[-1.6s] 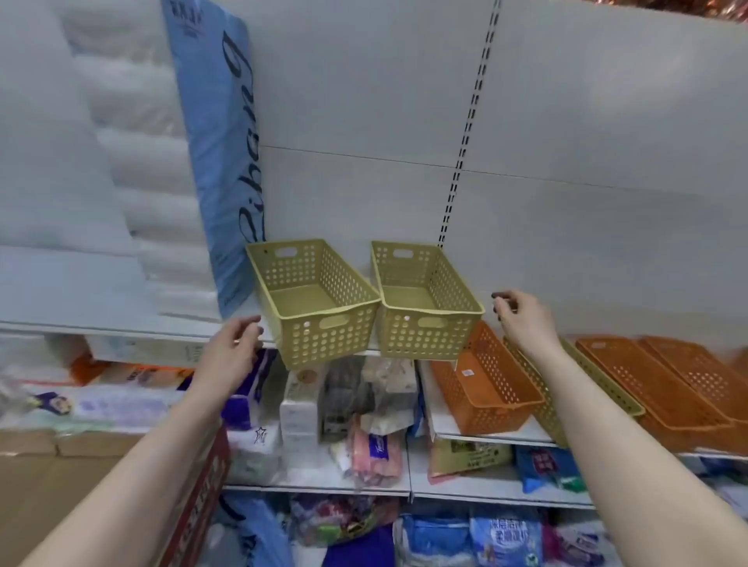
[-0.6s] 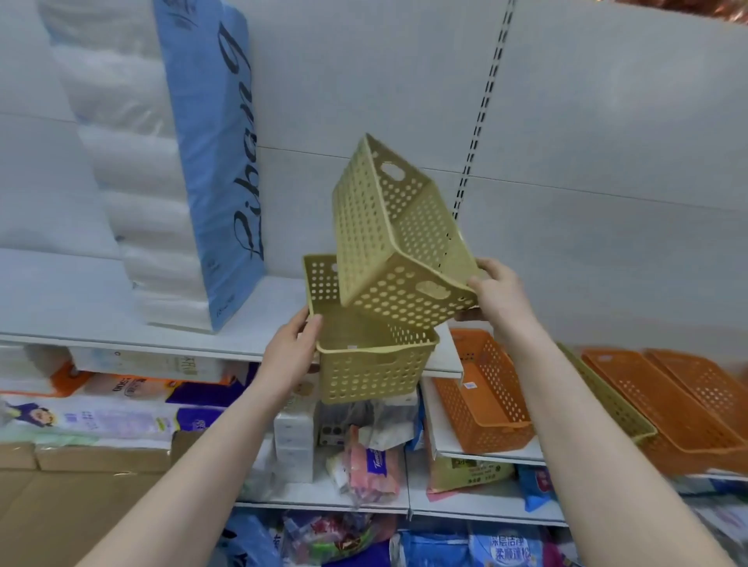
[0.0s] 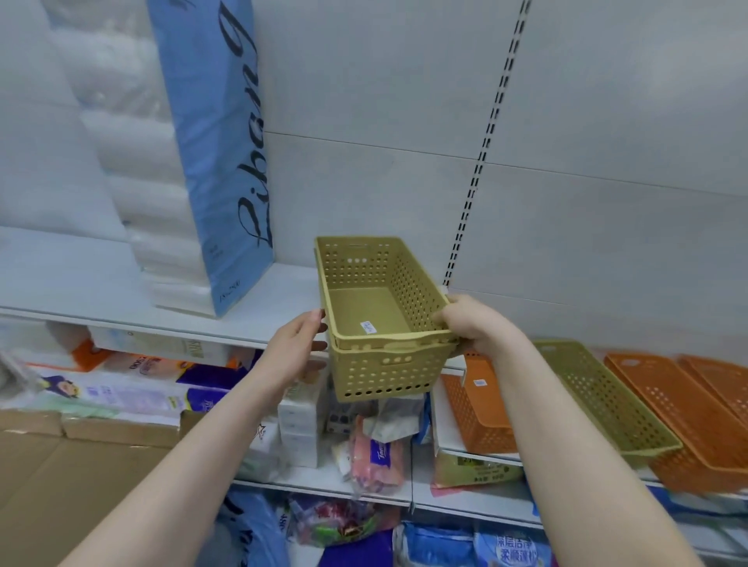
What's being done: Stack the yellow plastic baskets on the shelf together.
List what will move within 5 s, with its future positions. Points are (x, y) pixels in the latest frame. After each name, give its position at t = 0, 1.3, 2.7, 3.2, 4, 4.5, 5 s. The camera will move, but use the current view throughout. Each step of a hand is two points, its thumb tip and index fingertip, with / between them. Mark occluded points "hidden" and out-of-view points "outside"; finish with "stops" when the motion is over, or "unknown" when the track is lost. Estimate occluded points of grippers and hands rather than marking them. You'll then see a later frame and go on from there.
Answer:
yellow plastic basket: (383, 341) (599, 393) (621, 443) (626, 441) outside outside outside
yellow plastic basket: (381, 304) (589, 385) (613, 422) (624, 429) outside outside outside
yellow plastic basket: (598, 400) (658, 414) (725, 344) (632, 409) outside outside outside
left hand: (316, 305)/(332, 310) (559, 414)/(545, 358) (582, 398)/(575, 389) (587, 399)/(585, 393) outside/(741, 334) outside outside
right hand: (441, 320)/(429, 314) (666, 424)/(659, 410) outside (673, 440)/(659, 418) outside outside outside

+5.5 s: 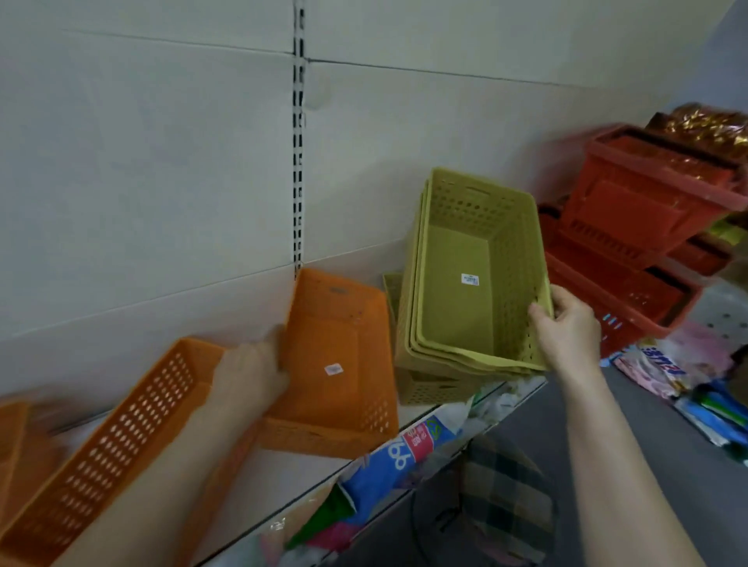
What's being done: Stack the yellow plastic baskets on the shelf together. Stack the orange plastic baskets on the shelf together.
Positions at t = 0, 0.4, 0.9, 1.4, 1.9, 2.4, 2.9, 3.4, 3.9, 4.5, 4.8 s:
yellow plastic basket: (465, 290) (453, 345) (441, 344) (442, 345) (442, 345) hidden hidden hidden hidden hidden hidden
yellow plastic basket: (471, 283) (451, 332) (439, 331) (440, 334) (440, 334) hidden hidden hidden hidden hidden hidden
yellow plastic basket: (479, 272) (448, 312) (436, 314) (440, 317) (440, 317) (440, 317) hidden hidden hidden hidden hidden
yellow plastic basket: (430, 374) (430, 374) (453, 387) (466, 386) (466, 386) (466, 386) (459, 391) (422, 370) (446, 327) (448, 317) (448, 317)
yellow plastic basket: (511, 322) (511, 322) (511, 322) (493, 316) (513, 280) (435, 279) (415, 309) (426, 298) (422, 277) (433, 266) (433, 266)
orange plastic basket: (129, 456) (129, 456) (129, 456) (129, 456) (129, 456) (129, 456) (129, 456) (129, 456) (129, 456) (196, 463) (219, 497)
orange plastic basket: (333, 362) (318, 351) (330, 346) (357, 376) (369, 377) (369, 377) (369, 377) (369, 377) (369, 377) (353, 340) (263, 408)
left hand: (276, 368)/(282, 324) (274, 376)/(262, 340) (283, 380)/(268, 337) (328, 380)/(304, 354) (408, 335)/(401, 333) (417, 340)/(407, 326) (420, 352)/(413, 332) (365, 410)/(360, 386) (354, 429)/(350, 403) outside/(204, 513) (133, 544)/(119, 506)
right hand: (534, 310)/(529, 294) (488, 320)/(480, 315) (471, 330)/(466, 319) (541, 337)/(547, 325) (596, 269)/(585, 254) (550, 298)/(535, 279) (507, 330)/(502, 312) (479, 336)/(490, 311) (442, 341)/(447, 329) (421, 340)/(410, 319) (354, 350)/(338, 334)

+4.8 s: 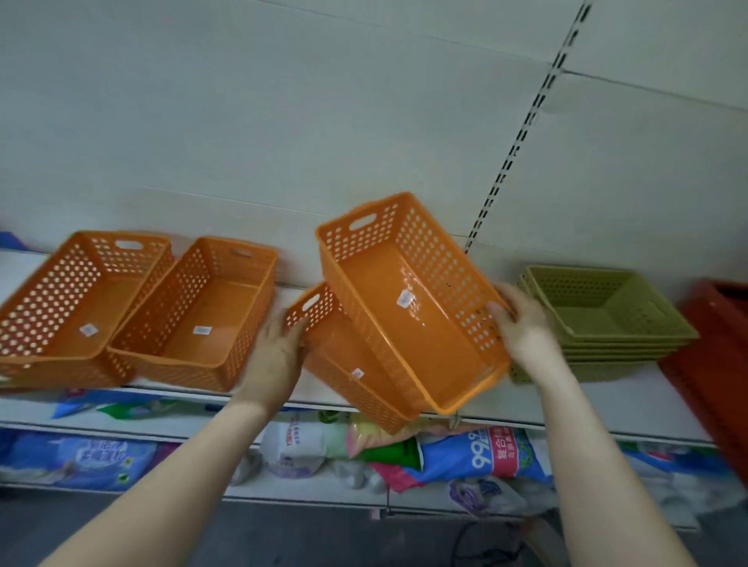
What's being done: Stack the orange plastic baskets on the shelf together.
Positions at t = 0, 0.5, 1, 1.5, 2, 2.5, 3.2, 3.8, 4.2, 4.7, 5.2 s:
orange plastic basket: (76, 310) (76, 310) (76, 310) (78, 302) (76, 305) (4, 251) (132, 220) (84, 261) outside outside outside
orange plastic basket: (201, 312) (201, 312) (201, 312) (201, 312) (201, 312) (201, 364) (131, 353) (136, 353) (42, 343) (17, 341) outside
orange plastic basket: (348, 362) (328, 362) (352, 351) (235, 265) (141, 311) (132, 310) (138, 329) (138, 332) (39, 323) (20, 321) outside
orange plastic basket: (411, 304) (368, 320) (370, 338) (269, 242) (183, 282) (179, 292) (142, 314) (149, 316) (51, 307) (37, 305) outside
left hand: (303, 347)/(306, 322) (301, 313)/(319, 325) (321, 344)/(325, 318) (98, 361)/(91, 331) (12, 324)/(9, 303) outside (78, 223)/(117, 230) (113, 296)/(138, 300) outside/(8, 292) outside outside
right hand: (491, 306)/(483, 290) (439, 309)/(429, 297) (422, 348)/(419, 351) (331, 278)/(325, 277) (241, 296)/(258, 298) (232, 315)/(258, 313) (248, 242)/(246, 224) (191, 278)/(244, 263) (96, 267)/(148, 251) (108, 271)/(138, 243) outside

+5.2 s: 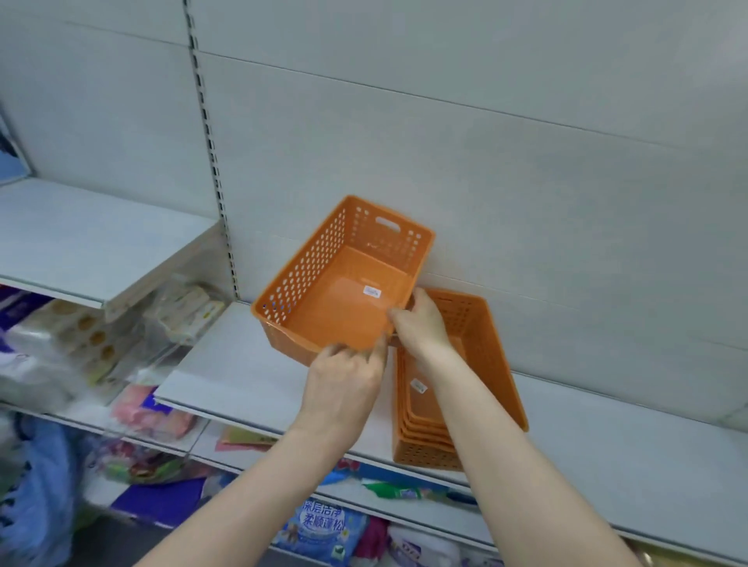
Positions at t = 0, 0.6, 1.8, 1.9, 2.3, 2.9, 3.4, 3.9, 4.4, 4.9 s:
orange plastic basket: (346, 281) (489, 326) (460, 378) (472, 385) (643, 414) outside outside outside outside outside
orange plastic basket: (462, 365) (462, 365) (490, 378) (515, 394) outside outside outside outside outside outside
orange plastic basket: (435, 450) (435, 450) (446, 425) (464, 439) (701, 514) outside outside outside outside outside
orange plastic basket: (435, 435) (435, 435) (459, 407) (477, 421) (726, 496) outside outside outside outside outside
orange plastic basket: (438, 421) (438, 421) (462, 398) (480, 411) (723, 483) outside outside outside outside outside
left hand: (366, 372)/(373, 342) (394, 330)/(393, 326) (419, 330)/(406, 318) (431, 346)/(425, 327) (628, 398)/(623, 371) outside outside outside outside outside
right hand: (382, 302)/(385, 294) (547, 340)/(540, 321) (523, 436)/(546, 425) (558, 450)/(560, 430) outside outside outside outside outside outside

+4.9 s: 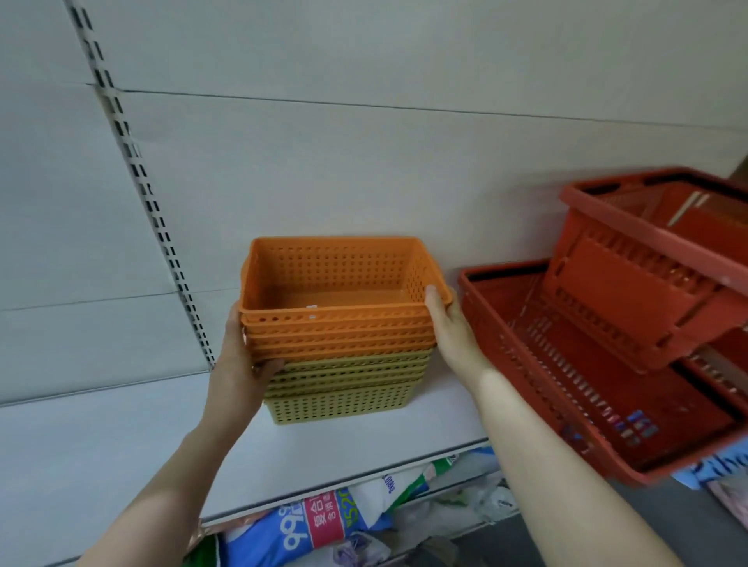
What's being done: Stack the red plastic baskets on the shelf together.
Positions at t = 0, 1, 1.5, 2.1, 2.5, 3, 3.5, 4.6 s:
orange plastic basket: (341, 283) (315, 270) stops
orange plastic basket: (339, 326) (379, 321) stops
orange plastic basket: (342, 351) (376, 351) stops
orange plastic basket: (341, 343) (378, 342) stops
orange plastic basket: (340, 334) (379, 332) stops
red shopping basket: (654, 263) outside outside (610, 365) (636, 371) (659, 382) stops
red shopping basket: (590, 374) (660, 402) (692, 448) (691, 480) (662, 472) (645, 466) stops
red shopping basket: outside outside outside outside outside outside (740, 344) outside
left hand: (278, 361)/(250, 295) (584, 399)/(544, 376) (560, 390)/(561, 391) (578, 369)/(585, 390) (578, 400)/(566, 384) (648, 379)/(624, 335) (710, 334)/(680, 334) outside
right hand: (428, 288)/(423, 285) outside outside (694, 363)/(677, 347) (685, 357)/(670, 338) outside outside outside

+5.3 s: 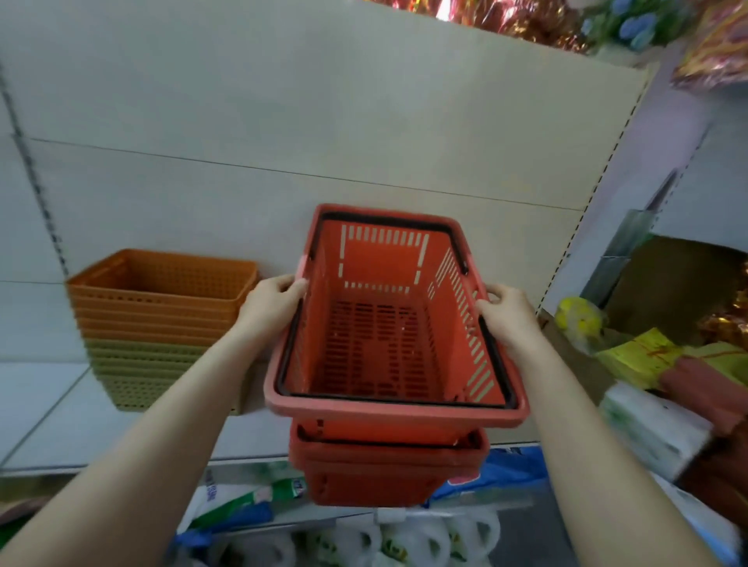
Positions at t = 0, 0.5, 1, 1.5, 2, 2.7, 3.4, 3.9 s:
red shopping basket: (386, 450) (386, 450) (389, 407) (326, 531) outside outside hidden outside
red shopping basket: (383, 477) (383, 477) (387, 420) (326, 537) outside outside hidden outside
red shopping basket: (392, 327) (386, 370) (389, 390) (321, 529) outside hidden hidden hidden
left hand: (306, 279)/(311, 286) (321, 366)/(306, 338) (327, 368)/(314, 353) (213, 552)/(223, 474) outside unknown
right hand: (470, 303)/(462, 298) (452, 358)/(448, 348) (458, 397)/(466, 380) (422, 492)/(425, 458) outside/(205, 549) outside outside outside

